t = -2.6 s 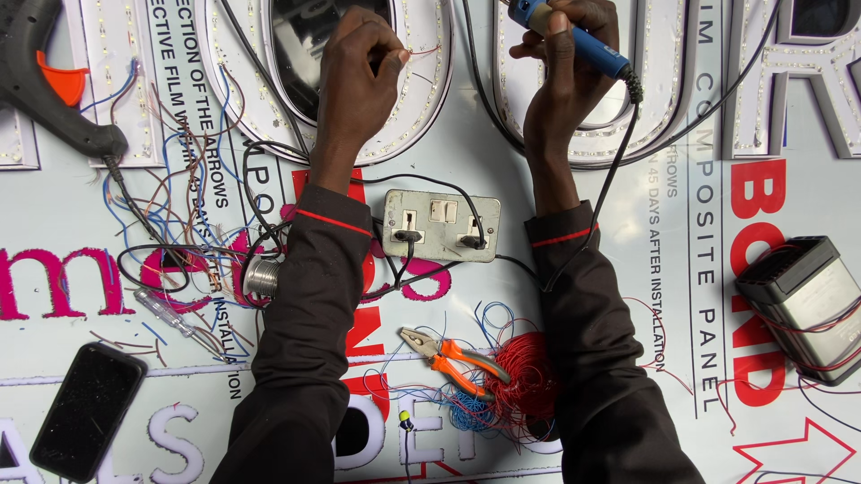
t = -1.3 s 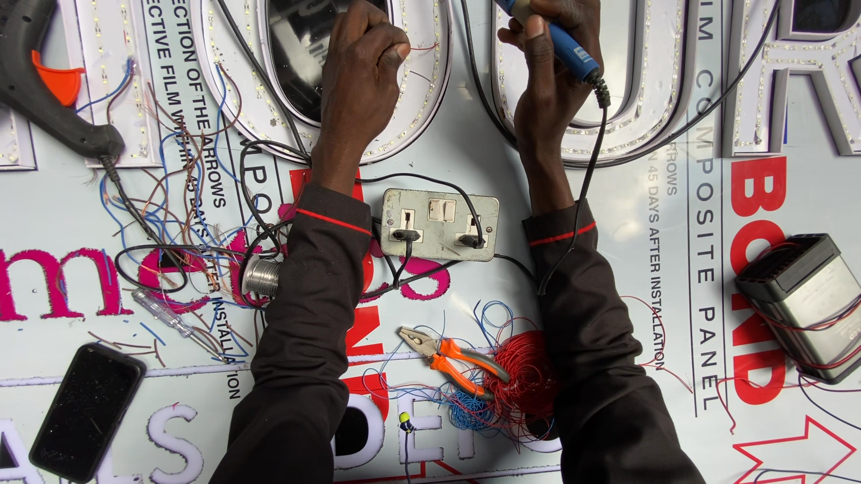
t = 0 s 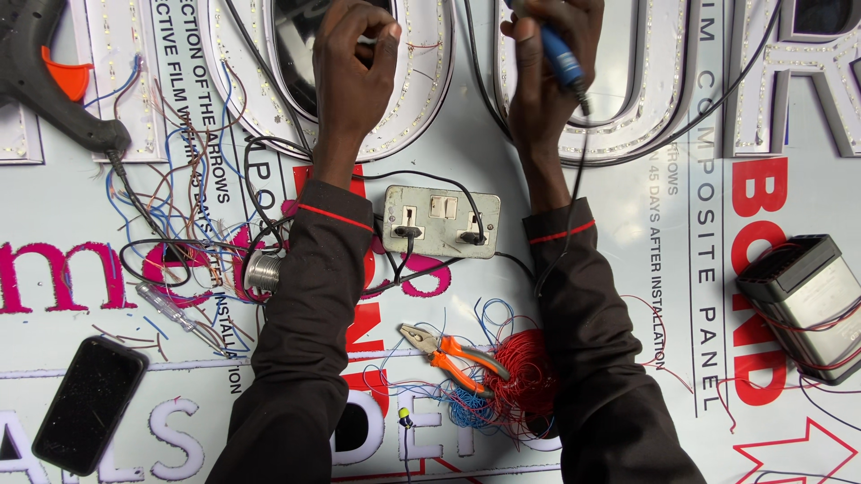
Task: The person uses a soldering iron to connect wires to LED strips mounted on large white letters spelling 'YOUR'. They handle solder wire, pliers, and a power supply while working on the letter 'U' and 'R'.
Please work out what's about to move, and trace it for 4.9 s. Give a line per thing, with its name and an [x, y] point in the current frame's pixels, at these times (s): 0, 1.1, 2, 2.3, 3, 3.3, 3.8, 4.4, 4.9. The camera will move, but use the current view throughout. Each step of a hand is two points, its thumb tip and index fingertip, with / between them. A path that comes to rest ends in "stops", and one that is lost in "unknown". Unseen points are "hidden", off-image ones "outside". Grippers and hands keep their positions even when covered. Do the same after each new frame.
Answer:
blue-handled soldering iron: [549, 40] [337, 67] [378, 122] [377, 122] [368, 105] [375, 110] [391, 118] stops
left hand: [391, 31]/[396, 43] [362, 88]/[350, 115] [380, 145]/[382, 172] [381, 142]/[377, 173] [369, 132]/[383, 158] [386, 134]/[371, 168] [400, 140]/[392, 165] [405, 136]/[404, 161] [405, 136]/[391, 166]
right hand: [527, 27]/[526, 16] [423, 58]/[425, 54] [421, 57]/[425, 56] [421, 56]/[426, 55] stops

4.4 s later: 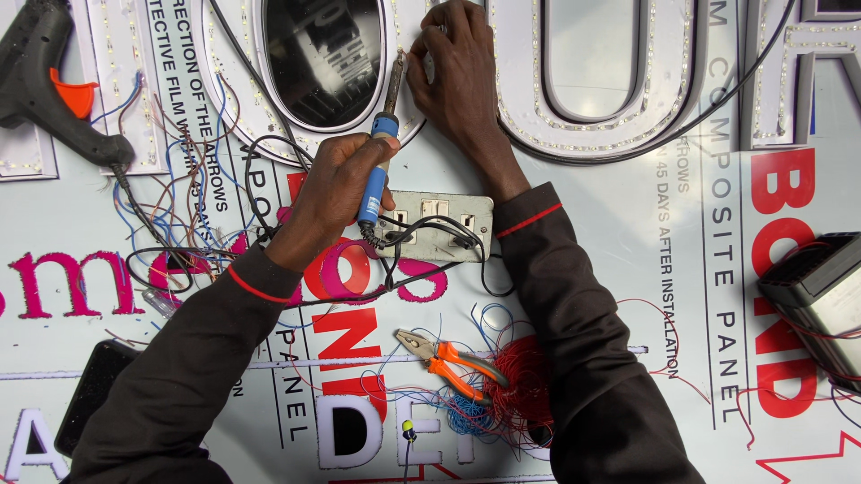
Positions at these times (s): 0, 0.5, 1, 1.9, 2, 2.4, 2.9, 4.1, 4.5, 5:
blue-handled soldering iron: [385, 128] [385, 126] [387, 127] [386, 126] [387, 126] [387, 125] [387, 124] [374, 125] [369, 125] [367, 126]
left hand: [395, 147]/[396, 172] [395, 147]/[382, 178] [398, 147]/[387, 176] [398, 146]/[383, 175] [397, 146]/[389, 174] [398, 146]/[384, 175] [398, 146]/[375, 177] [386, 147]/[366, 180] stops

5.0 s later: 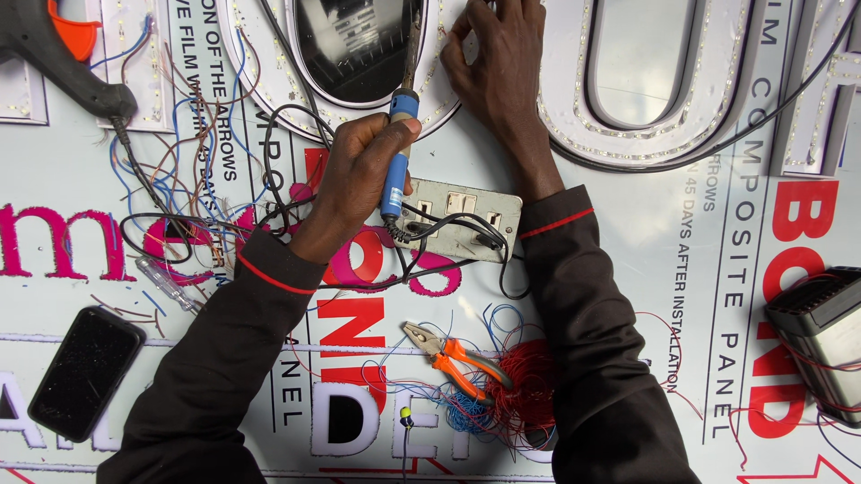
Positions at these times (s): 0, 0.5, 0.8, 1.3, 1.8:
blue-handled soldering iron: [404, 106] [397, 90] [355, 32] [380, 94] [411, 119]
left hand: [414, 130]/[393, 162] [404, 113]/[392, 155] [359, 50]/[394, 65] [359, 190]/[380, 188] [375, 228]/[374, 234]
right hand: [456, 46]/[467, 43] [481, 32]/[480, 23] [430, 89]/[368, 37] [414, 169]/[372, 142] [435, 197]/[393, 192]

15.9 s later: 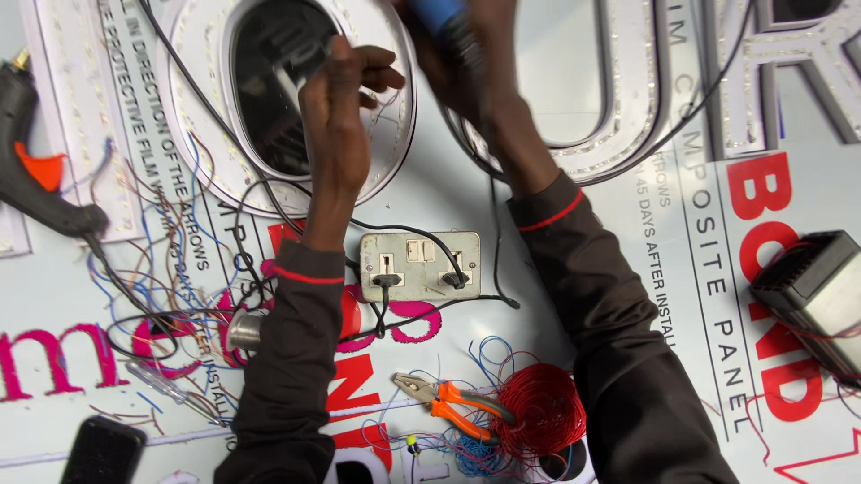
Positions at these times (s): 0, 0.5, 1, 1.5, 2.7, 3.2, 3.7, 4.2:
blue-handled soldering iron: [441, 13] [252, 108] [294, 174] [310, 162] [332, 54] [320, 59] [321, 61] [305, 63]
short thin red wire: [390, 101] [378, 114] [369, 123] [375, 107] [382, 100] stops
left hand: [342, 60]/[392, 67] [263, 140]/[308, 142] [313, 209]/[321, 220] [330, 196]/[328, 212] [372, 100]/[358, 97] [375, 103]/[360, 92] [379, 100]/[357, 91] [348, 88]/[340, 90]
right hand: [371, 11]/[387, 14] [376, 168]/[346, 95] [384, 138]/[365, 129] [382, 118]/[374, 115] [386, 106]/[384, 108] [388, 102]/[386, 103] stops

